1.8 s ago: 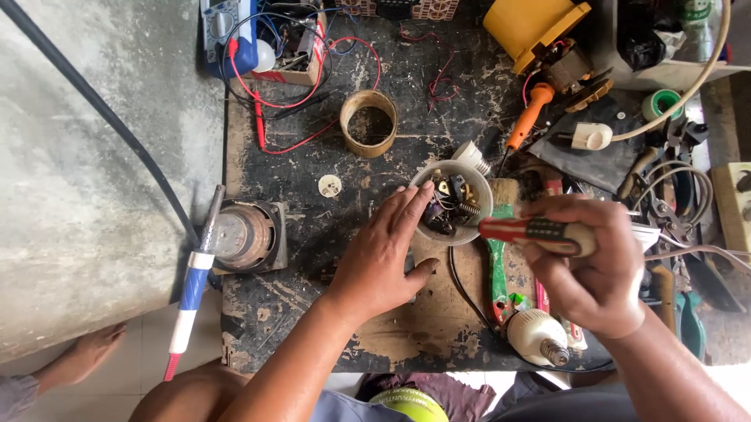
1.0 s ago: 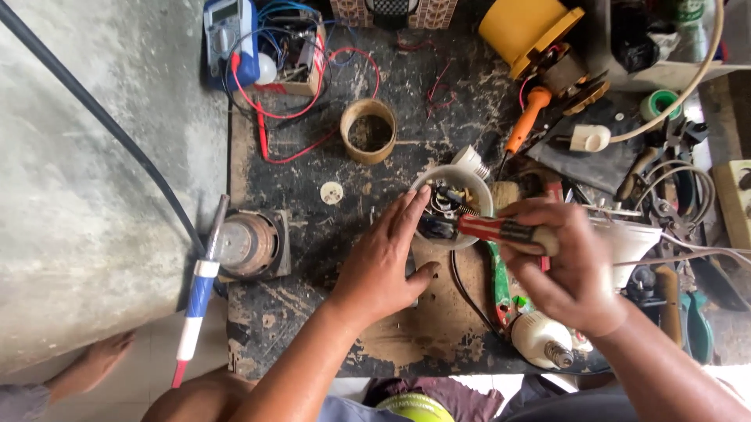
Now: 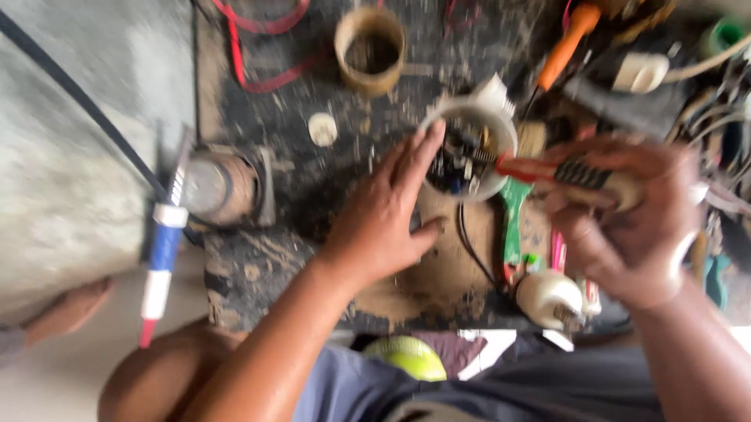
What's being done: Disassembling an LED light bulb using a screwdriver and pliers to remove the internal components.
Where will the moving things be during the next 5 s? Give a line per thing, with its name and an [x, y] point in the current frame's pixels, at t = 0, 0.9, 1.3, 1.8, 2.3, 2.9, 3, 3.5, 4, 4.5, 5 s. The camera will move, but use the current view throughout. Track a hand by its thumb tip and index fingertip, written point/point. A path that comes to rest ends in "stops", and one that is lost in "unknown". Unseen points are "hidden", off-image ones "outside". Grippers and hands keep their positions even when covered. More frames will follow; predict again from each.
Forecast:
flag-patterned screwdriver: [549, 172] [532, 174] [556, 175] [588, 163] [579, 163] [590, 162] [564, 159] [575, 164] [617, 164] [635, 138] [568, 178]
right hand: [565, 200]/[608, 158] [551, 194]/[603, 161] [570, 190]/[628, 163] [605, 181]/[664, 150] [602, 185]/[658, 149] [608, 182]/[663, 146] [584, 176]/[635, 149] [603, 188]/[668, 156] [672, 179]/[662, 127] [722, 144]/[724, 117] [588, 198]/[642, 162]

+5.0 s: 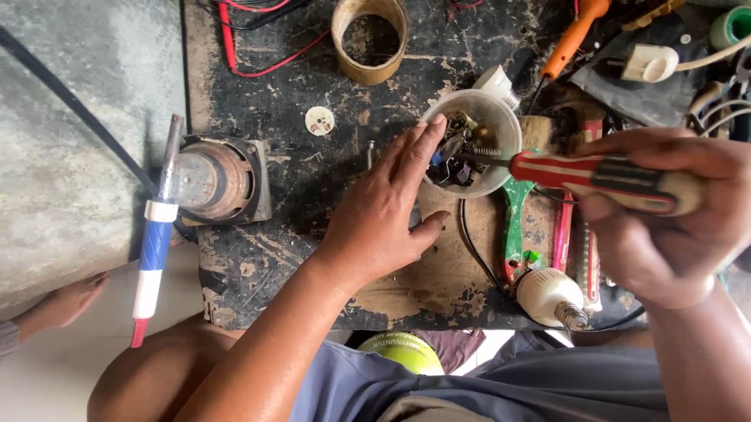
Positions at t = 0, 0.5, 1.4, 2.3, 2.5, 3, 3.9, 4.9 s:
flag-patterned screwdriver: [581, 175] [557, 159] [565, 152] [552, 152] [568, 166] [575, 174] [559, 176] [585, 185]
right hand: [600, 197]/[662, 159] [567, 172]/[623, 144] [575, 164]/[625, 143] [557, 173]/[624, 144] [585, 189]/[654, 155] [589, 193]/[650, 169] [574, 210]/[642, 181] [604, 210]/[672, 188]

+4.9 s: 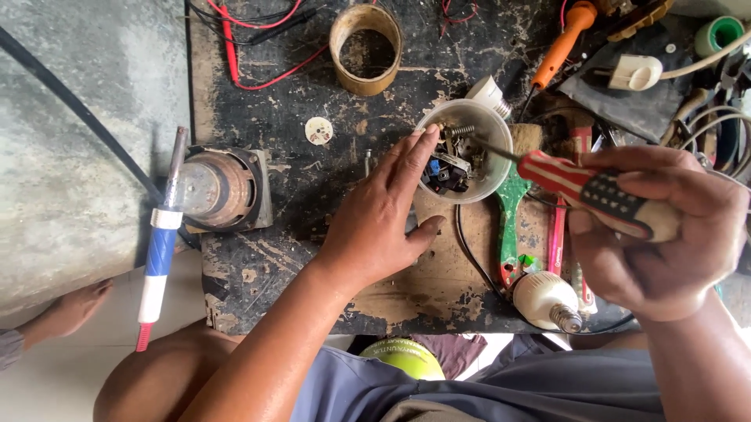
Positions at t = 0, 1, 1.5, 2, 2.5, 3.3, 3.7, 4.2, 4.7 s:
flag-patterned screwdriver: [571, 184] [574, 202] [566, 201] [591, 184] [639, 168] [683, 178] outside outside outside
plastic cup of small parts: [464, 151] [465, 152] [466, 151] [467, 152] [467, 154] [493, 148] [511, 86] outside outside
left hand: [433, 219]/[432, 129] [436, 220]/[433, 131] [434, 221]/[434, 130] [435, 220]/[435, 130] [436, 219]/[434, 130] [490, 203]/[517, 71] [505, 126]/outside outside outside
right hand: [592, 209]/[653, 185] [597, 221]/[652, 191] [584, 232]/[615, 181] [611, 196]/[683, 172] [674, 193]/[739, 137] [728, 199]/outside outside outside outside

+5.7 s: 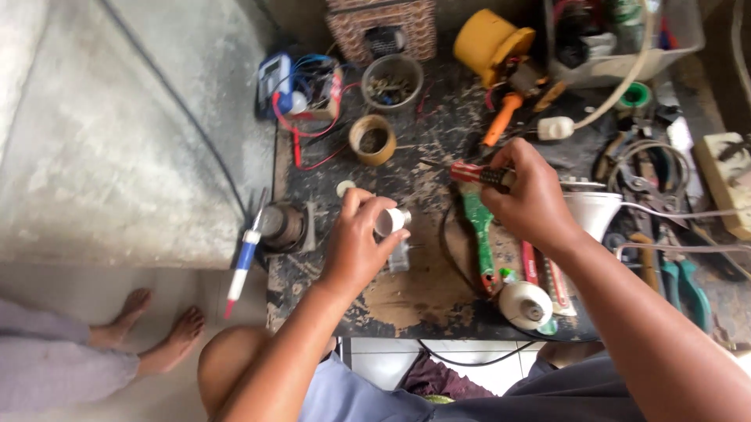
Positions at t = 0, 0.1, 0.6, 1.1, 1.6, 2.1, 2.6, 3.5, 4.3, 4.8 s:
flag-patterned screwdriver: [472, 173] [464, 181] [443, 181] [433, 194] [417, 196] [400, 208] stops
small white bulb base: [392, 220] [384, 231] [384, 232] [375, 220] [409, 220] [443, 200] [444, 205] [449, 211] stops
large white LED bulb with exposed board: [593, 213] [593, 213] [593, 213] [593, 213] [593, 213] [593, 213] [593, 213] [590, 200] [436, 192] [394, 231]
left hand: [405, 237]/[392, 208] [396, 246]/[385, 216] [374, 242]/[374, 211] [382, 234]/[364, 205] [405, 235]/[396, 205] [397, 226]/[388, 198] [410, 236]/[401, 209] [412, 263]/[412, 219] [380, 259]/[377, 219] [393, 273]/[376, 214]
right hand: [490, 191]/[496, 170] [479, 200]/[485, 176] [468, 218]/[464, 188] [447, 230]/[445, 200] [421, 233]/[423, 210] [450, 219]/[460, 200] [452, 233]/[452, 206] [598, 187]/[611, 187] [448, 229]/[453, 221] [402, 258]/[412, 258]

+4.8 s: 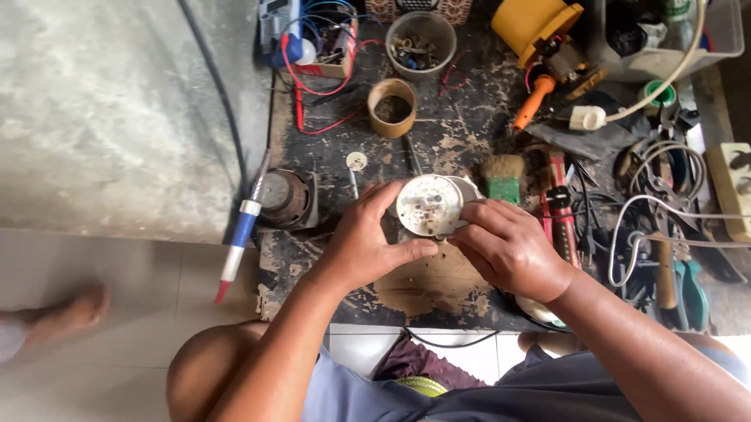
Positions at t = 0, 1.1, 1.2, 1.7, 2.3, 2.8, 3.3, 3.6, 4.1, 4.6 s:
large white LED bulb with exposed board: [439, 205] [409, 289] [410, 302] [400, 331] [421, 315] [401, 301] [397, 306] [397, 298] [395, 293] [391, 286]
left hand: [437, 250]/[418, 185] [353, 258]/[357, 242] [346, 273]/[355, 256] [347, 313]/[366, 298] [375, 274]/[391, 287] [374, 261]/[384, 265] [393, 255]/[396, 264] [391, 247]/[398, 261] [390, 238]/[401, 244] [382, 238]/[395, 241]
right hand: [452, 235]/[459, 235] [412, 327]/[428, 325] [408, 340]/[423, 342] [400, 364]/[421, 325] [422, 322]/[433, 322] [404, 316]/[424, 323] [391, 312]/[412, 317] [396, 304]/[414, 305] [392, 297]/[407, 304] [387, 292]/[402, 294]

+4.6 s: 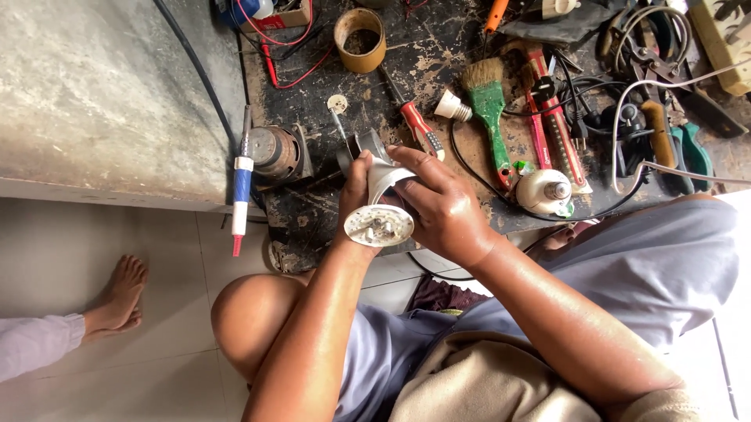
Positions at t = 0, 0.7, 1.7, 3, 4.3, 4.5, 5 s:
large white LED bulb with exposed board: [385, 192] [389, 194] [402, 184] [384, 171] [376, 204] [381, 200] [391, 201]
left hand: [369, 158]/[384, 164] [370, 151]/[388, 161] [332, 144]/[373, 152] [309, 129]/[343, 135] [285, 167]/[338, 161] [301, 162]/[344, 157] [316, 150]/[360, 154]
right hand: [381, 192]/[395, 191] [378, 198]/[383, 187] [389, 197]/[396, 166] [368, 191]/[374, 156] [368, 213]/[352, 188] [379, 206]/[368, 187] [381, 202]/[368, 177]

